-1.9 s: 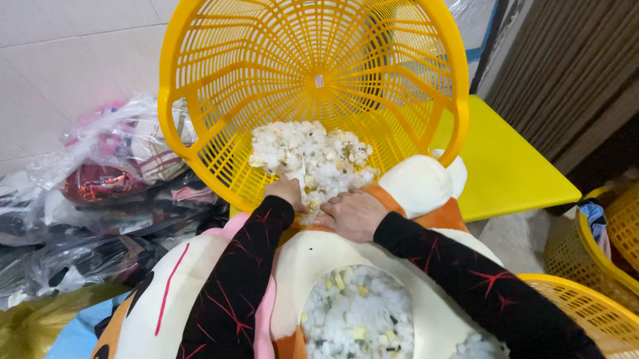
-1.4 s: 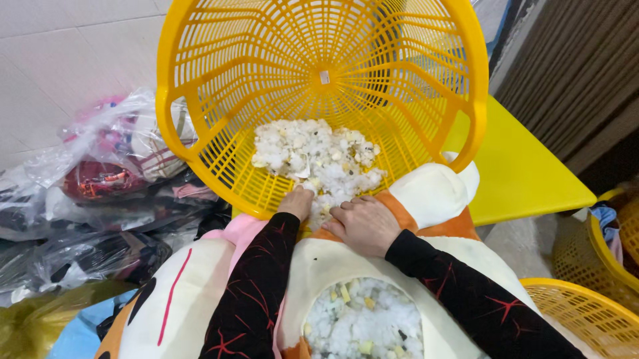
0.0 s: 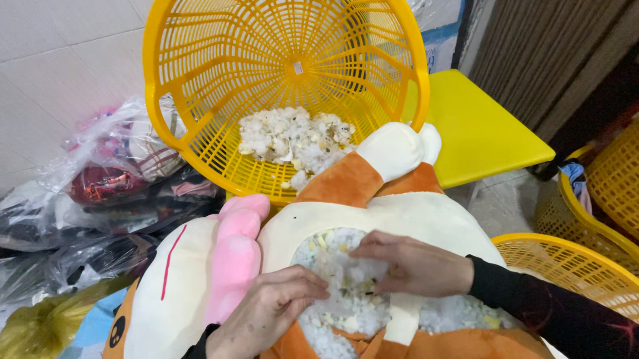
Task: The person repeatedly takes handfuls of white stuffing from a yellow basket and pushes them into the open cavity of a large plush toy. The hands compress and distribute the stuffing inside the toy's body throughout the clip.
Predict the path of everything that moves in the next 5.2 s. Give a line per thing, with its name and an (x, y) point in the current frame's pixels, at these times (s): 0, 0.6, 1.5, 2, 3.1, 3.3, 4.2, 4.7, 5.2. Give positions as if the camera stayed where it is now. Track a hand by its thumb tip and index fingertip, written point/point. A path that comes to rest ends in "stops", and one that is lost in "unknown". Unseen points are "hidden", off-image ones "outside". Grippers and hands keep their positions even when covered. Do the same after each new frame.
handful of white stuffing: (344, 271) (341, 287) (343, 279) hidden hidden hidden hidden hidden hidden
handful of white stuffing: hidden hidden hidden hidden (314, 116) (303, 112) (370, 238) (366, 250) (335, 251)
left hand: (311, 301)/(322, 296) (313, 304)/(327, 300) (327, 313)/(341, 286) (343, 225)/(337, 202) (335, 196)/(320, 169) (311, 167)/(265, 131) (304, 319)/(333, 255) (347, 314)/(329, 278) (302, 315)/(315, 281)
right hand: (378, 285)/(357, 257) (358, 280)/(348, 269) (363, 302)/(351, 277) (336, 167)/(337, 156) (319, 113)/(319, 106) (308, 109)/(305, 93) (386, 231)/(371, 214) (397, 236)/(382, 234) (369, 280)/(347, 254)

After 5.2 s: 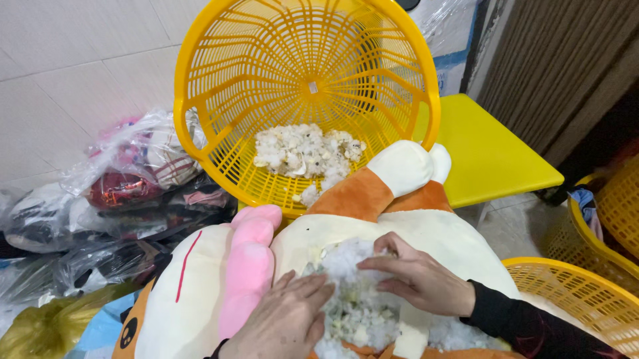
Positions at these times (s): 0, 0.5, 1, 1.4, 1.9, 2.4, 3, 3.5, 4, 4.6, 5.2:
left hand: (315, 323)/(328, 291) (342, 315)/(335, 273) (328, 314)/(330, 279) (345, 317)/(340, 271) (336, 308)/(328, 266) (373, 333)/(369, 276) (367, 329)/(370, 277) (329, 249)/(330, 231) (307, 194)/(302, 179) (283, 171)/(264, 129) (302, 192)/(304, 189)
right hand: (382, 292)/(361, 266) (366, 317)/(354, 273) (387, 312)/(375, 265) (358, 299)/(351, 263) (377, 301)/(360, 260) (392, 341)/(373, 289) (400, 316)/(385, 296) (386, 260)/(376, 250) (323, 185)/(333, 181) (323, 174)/(335, 137) (326, 174)/(341, 141)

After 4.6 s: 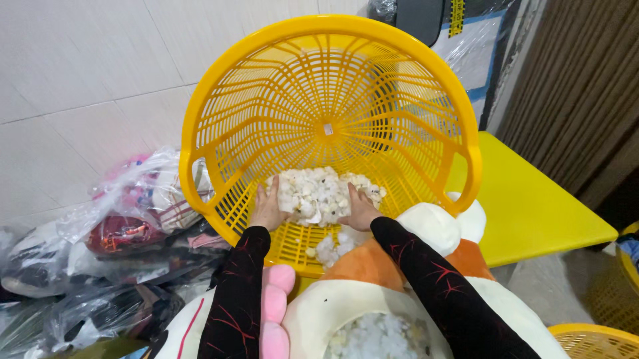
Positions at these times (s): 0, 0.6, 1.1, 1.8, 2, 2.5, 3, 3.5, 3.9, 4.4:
handful of white stuffing: hidden (322, 230) (330, 225) (329, 213) (335, 206) (368, 246) outside outside (387, 352) hidden
left hand: (293, 216)/(273, 172) (314, 241)/(316, 236) (323, 241)/(319, 230) (329, 206)/(326, 204) (328, 198)/(326, 194) (354, 240)/(352, 233) outside outside outside outside
right hand: (337, 222)/(350, 180) (340, 221)/(356, 184) (343, 220)/(354, 190) (337, 206)/(331, 192) (331, 205)/(327, 196) (368, 251)/(359, 240) outside/(387, 355) outside outside outside

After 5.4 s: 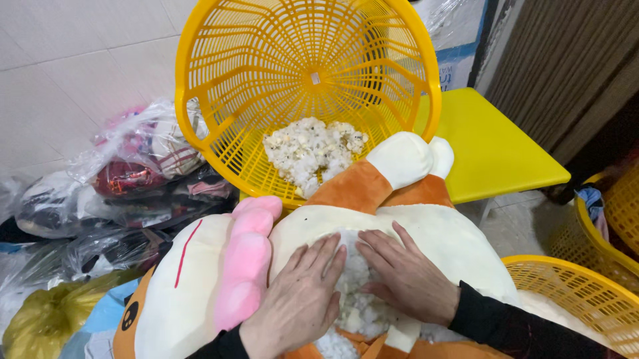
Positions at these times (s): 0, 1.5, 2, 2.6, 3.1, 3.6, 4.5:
left hand: (333, 298)/(337, 250) (343, 303)/(333, 256) (351, 282)/(323, 242) (346, 326)/(349, 277) (353, 329)/(350, 284) (340, 278)/(343, 253) (282, 160)/(280, 154)
right hand: (366, 294)/(359, 248) (354, 307)/(342, 256) (346, 283)/(347, 238) (388, 277)/(375, 240) (376, 312)/(370, 276) (374, 236)/(371, 215) (315, 181)/(314, 183)

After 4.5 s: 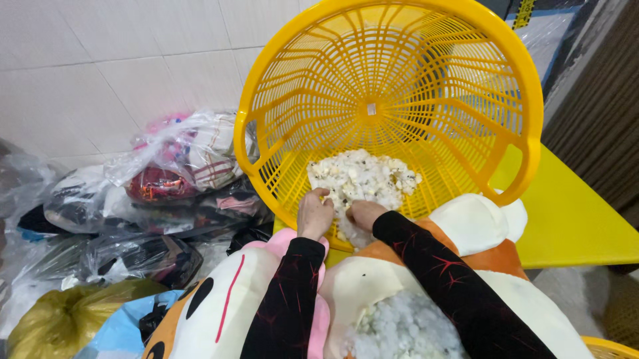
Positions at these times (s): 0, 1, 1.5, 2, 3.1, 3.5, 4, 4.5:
handful of white stuffing: (341, 211) (400, 246) outside outside outside outside hidden hidden
left hand: (329, 199)/(326, 191) (398, 244)/(394, 227) outside outside outside outside outside outside
right hand: (356, 221)/(354, 222) (422, 264)/(432, 221) outside outside outside outside outside outside

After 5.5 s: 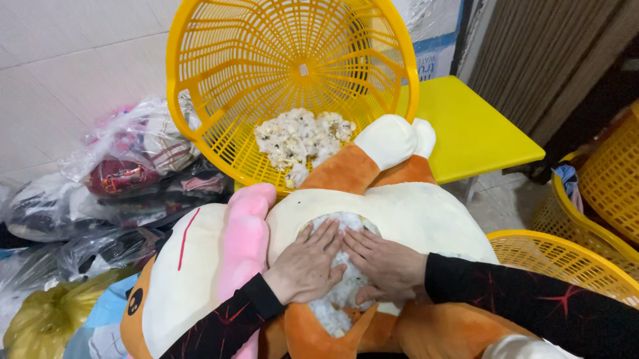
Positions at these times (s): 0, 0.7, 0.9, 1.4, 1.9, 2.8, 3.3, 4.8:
left hand: (344, 268)/(338, 229) (340, 262)/(328, 252) (341, 262)/(328, 252) (355, 295)/(353, 261) (356, 296)/(344, 265) (347, 281)/(360, 262) (366, 355)/(360, 311) (360, 252)/(351, 204)
right hand: (357, 303)/(346, 243) (362, 284)/(354, 252) (359, 262)/(351, 232) (365, 251)/(354, 221) (346, 256)/(346, 228) (389, 261)/(385, 239) (380, 304)/(380, 297) (358, 188)/(355, 176)

